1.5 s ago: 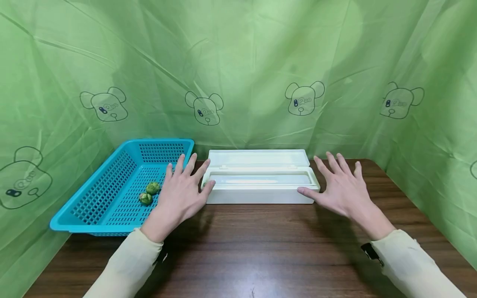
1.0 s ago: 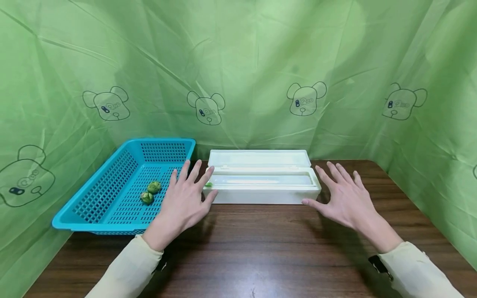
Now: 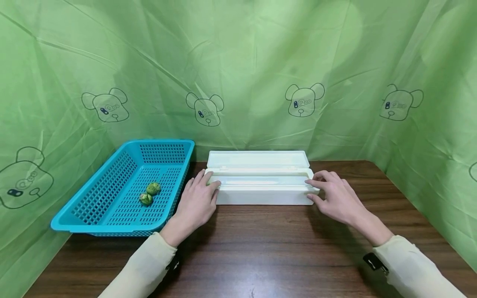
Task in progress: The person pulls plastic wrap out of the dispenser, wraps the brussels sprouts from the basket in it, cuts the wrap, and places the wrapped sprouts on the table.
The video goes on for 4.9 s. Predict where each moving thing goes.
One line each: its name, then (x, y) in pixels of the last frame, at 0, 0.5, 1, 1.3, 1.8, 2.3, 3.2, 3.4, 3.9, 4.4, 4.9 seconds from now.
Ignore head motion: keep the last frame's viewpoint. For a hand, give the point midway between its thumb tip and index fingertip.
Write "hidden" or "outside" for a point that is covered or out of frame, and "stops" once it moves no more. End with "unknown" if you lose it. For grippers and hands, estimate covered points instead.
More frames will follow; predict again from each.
clear plastic wrap sheet: (261, 182) (261, 182) (261, 182) (261, 180) (261, 179) (261, 179) (261, 176) (262, 175) (262, 171) (262, 169) (263, 165)
left hand: (217, 188) (217, 186) (217, 180) (219, 179) (218, 175) (220, 178) (217, 170) (216, 168) (216, 162) (214, 155) (213, 147)
right hand: (307, 189) (306, 188) (307, 185) (306, 179) (303, 175) (302, 176) (305, 171) (306, 169) (307, 164) (311, 159) (314, 150)

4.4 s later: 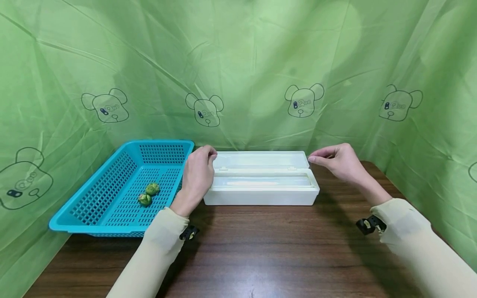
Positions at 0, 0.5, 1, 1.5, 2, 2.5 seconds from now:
clear plastic wrap sheet: (262, 169) (263, 165) (263, 160) (263, 155) (264, 149) (265, 145)
left hand: (214, 155) (213, 147) (211, 138) (210, 129) (208, 120) (206, 114)
right hand: (310, 159) (313, 151) (317, 142) (321, 133) (326, 123) (331, 117)

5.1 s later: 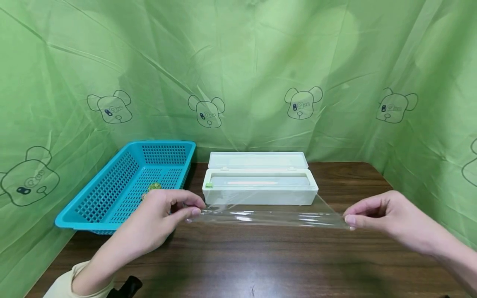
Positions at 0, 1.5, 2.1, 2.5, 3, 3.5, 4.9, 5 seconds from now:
clear plastic wrap sheet: (267, 208) (264, 227) (263, 235) stops
left hand: (200, 213) (209, 257) (215, 273) (219, 249) (216, 248) (217, 245) (213, 249) (213, 248)
right hand: (351, 221) (322, 259) (321, 263) (313, 249) (309, 241) (308, 243) (315, 247) (314, 247)

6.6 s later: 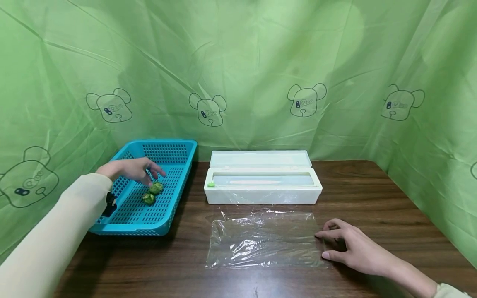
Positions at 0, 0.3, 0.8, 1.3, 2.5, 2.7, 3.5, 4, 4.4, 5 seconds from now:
green brussels sprout: (156, 188) (156, 188) (154, 186) (165, 182) (163, 181) (164, 179) (167, 176) (171, 173) (186, 177) (212, 194)
left hand: (156, 182) (155, 186) (152, 185) (163, 183) (160, 180) (161, 179) (164, 175) (169, 173) (183, 177) (211, 194)

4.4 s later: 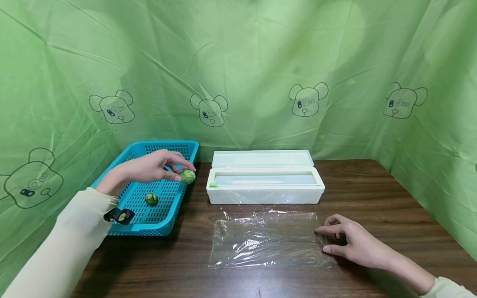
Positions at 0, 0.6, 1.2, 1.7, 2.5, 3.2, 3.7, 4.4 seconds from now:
green brussels sprout: (188, 176) (214, 193) (251, 228) (267, 241) (269, 248) stops
left hand: (185, 177) (213, 194) (253, 231) (267, 244) (269, 251) (270, 251) (254, 248) (213, 270)
right hand: (319, 242) (319, 242) (319, 242) (319, 243) (320, 243) (317, 244) (321, 260) (330, 272)

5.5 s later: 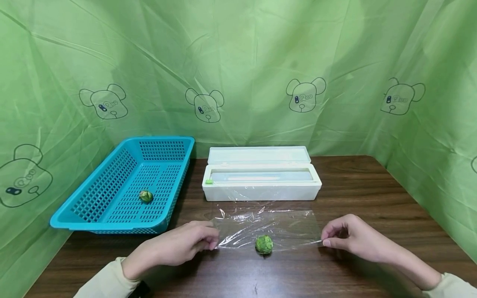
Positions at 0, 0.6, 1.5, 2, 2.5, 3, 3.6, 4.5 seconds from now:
clear plastic wrap sheet: (266, 228) (266, 227) (266, 224) (265, 222) (263, 222) (263, 221) (263, 219) (263, 216)
green brussels sprout: (264, 244) (263, 239) (263, 233) (264, 233) (263, 232) (263, 231) (262, 228) (262, 225)
left hand: (209, 250) (209, 246) (234, 234) (262, 234) (261, 236) (261, 231) (261, 233) (262, 226)
right hand: (324, 246) (322, 240) (316, 226) (267, 235) (264, 236) (264, 232) (262, 227) (261, 227)

